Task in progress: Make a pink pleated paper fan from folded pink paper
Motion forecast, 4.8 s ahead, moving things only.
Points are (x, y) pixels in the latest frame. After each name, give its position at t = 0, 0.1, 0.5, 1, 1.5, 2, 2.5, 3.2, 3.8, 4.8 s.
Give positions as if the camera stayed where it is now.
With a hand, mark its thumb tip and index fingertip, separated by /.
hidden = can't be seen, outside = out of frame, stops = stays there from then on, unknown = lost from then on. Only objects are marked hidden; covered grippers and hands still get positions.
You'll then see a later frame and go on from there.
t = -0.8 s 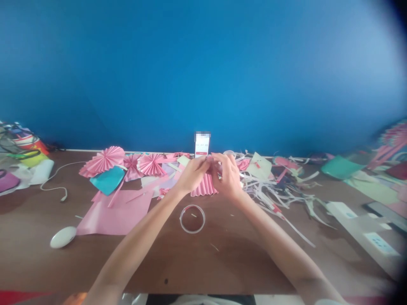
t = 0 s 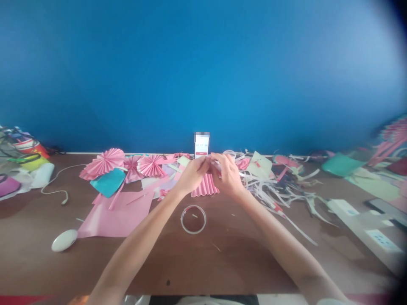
pink pleated paper with pale green edge: (212, 166) (212, 166) (212, 165) (211, 166) (212, 165) (212, 167) (211, 168) (210, 168) (209, 170) (204, 163)
left hand: (212, 159)/(214, 168) (212, 159)/(214, 169) (211, 158)/(213, 169) (212, 159)/(214, 169) (210, 159)/(213, 168) (212, 162)/(213, 173) (212, 162)/(218, 170) (212, 158)/(216, 167) (213, 161)/(215, 171) (205, 152)/(206, 164)
right hand: (214, 165)/(208, 156) (214, 164)/(209, 155) (214, 165)/(212, 154) (214, 164)/(211, 150) (213, 164)/(214, 150) (217, 163)/(211, 152) (215, 164)/(212, 164) (213, 164)/(211, 161) (214, 166)/(206, 165) (212, 163)/(209, 159)

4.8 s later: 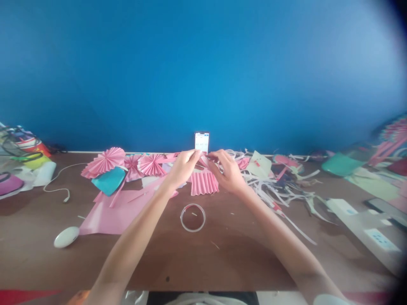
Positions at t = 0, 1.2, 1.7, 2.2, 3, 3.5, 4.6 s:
pink pleated paper with pale green edge: (203, 162) (207, 159) (214, 192) (199, 197) (201, 200) (201, 198) (199, 189)
left hand: (204, 151)/(205, 163) (208, 159)/(209, 152) (208, 157)/(215, 161) (211, 156)/(219, 168) (209, 157)/(217, 172) (210, 158)/(222, 160) unknown

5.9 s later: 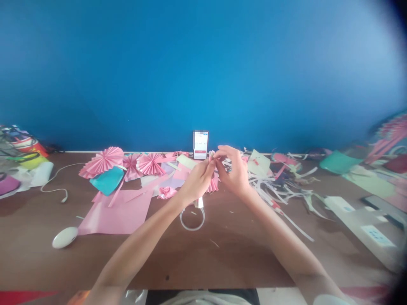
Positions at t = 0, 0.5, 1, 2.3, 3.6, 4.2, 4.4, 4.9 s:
pink pleated paper with pale green edge: (203, 186) (205, 187) (207, 190) (202, 181) (182, 163) (191, 162) (196, 160) (195, 159)
left hand: (216, 159)/(214, 174) (215, 159)/(213, 176) (213, 158)/(213, 179) (204, 153)/(206, 173) (181, 145)/(185, 151) (197, 148)/(195, 148) (199, 151)/(201, 149) (197, 148)/(190, 145)
right hand: (219, 160)/(216, 151) (219, 159)/(213, 148) (220, 160)/(213, 154) (213, 162)/(207, 161) (232, 164)/(232, 166) (202, 171)/(203, 163) (205, 169)/(203, 163) (210, 164)/(206, 158)

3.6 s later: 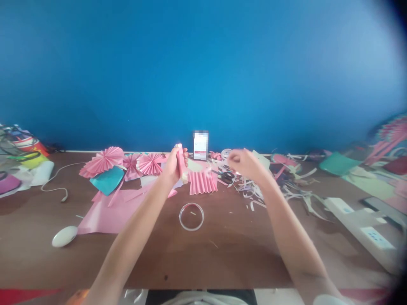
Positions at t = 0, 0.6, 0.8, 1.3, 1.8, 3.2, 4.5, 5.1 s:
pink pleated paper with pale green edge: (182, 164) (191, 162) (196, 160) (195, 159) (195, 159) (202, 156) (206, 157) (208, 156)
left hand: (181, 145)/(186, 151) (197, 148)/(195, 149) (199, 151)/(201, 149) (198, 148)/(191, 146) (201, 150)/(193, 147) (187, 146)/(179, 146) (193, 152)/(185, 147) (201, 152)/(196, 152)
right hand: (232, 165)/(232, 166) (202, 171)/(203, 163) (205, 170)/(203, 163) (210, 165)/(206, 158) (208, 168)/(204, 153) (216, 153)/(221, 157) (222, 153)/(222, 158) (222, 149)/(225, 157)

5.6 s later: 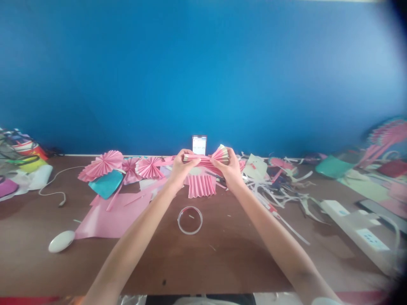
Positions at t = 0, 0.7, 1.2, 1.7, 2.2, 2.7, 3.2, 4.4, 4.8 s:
pink pleated paper with pale green edge: (207, 158) (208, 164) (208, 167) (208, 169) (208, 167) (207, 170) (202, 168) (188, 156) (201, 161)
left hand: (201, 159)/(193, 157) (206, 169)/(209, 167) (203, 169)/(210, 171) (202, 171)/(211, 168) (201, 163)/(202, 162) (198, 165)/(205, 158) (191, 159)/(202, 158) (191, 150)/(187, 146) (205, 163)/(202, 161)
right hand: (212, 159)/(219, 150) (212, 161)/(218, 147) (213, 162)/(216, 153) (212, 162)/(212, 155) (216, 160)/(218, 151) (212, 163)/(214, 164) (212, 163)/(213, 159) (202, 173)/(203, 157) (205, 162)/(205, 165)

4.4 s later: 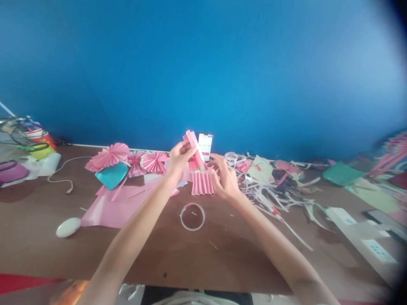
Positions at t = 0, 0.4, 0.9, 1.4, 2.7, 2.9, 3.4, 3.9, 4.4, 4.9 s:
pink pleated paper with pale green edge: (195, 152) (207, 159) (209, 162) (212, 160) (213, 162) (212, 162) (207, 155) (211, 157) (210, 159) (214, 166)
left hand: (198, 146)/(194, 143) (211, 161)/(208, 158) (214, 164)/(208, 159) (215, 162)/(214, 163) (212, 164)/(210, 164) (212, 164)/(210, 161) (208, 157)/(203, 155) (211, 160)/(209, 156) (214, 161)/(210, 159) (211, 158)/(208, 162)
right hand: (208, 170)/(210, 154) (212, 159)/(211, 163) (211, 161)/(214, 163) (216, 159)/(217, 160) (214, 166)/(214, 164) (213, 164)/(213, 163) (212, 167)/(208, 166) (217, 162)/(215, 163) (215, 161)/(214, 160) (217, 161)/(218, 160)

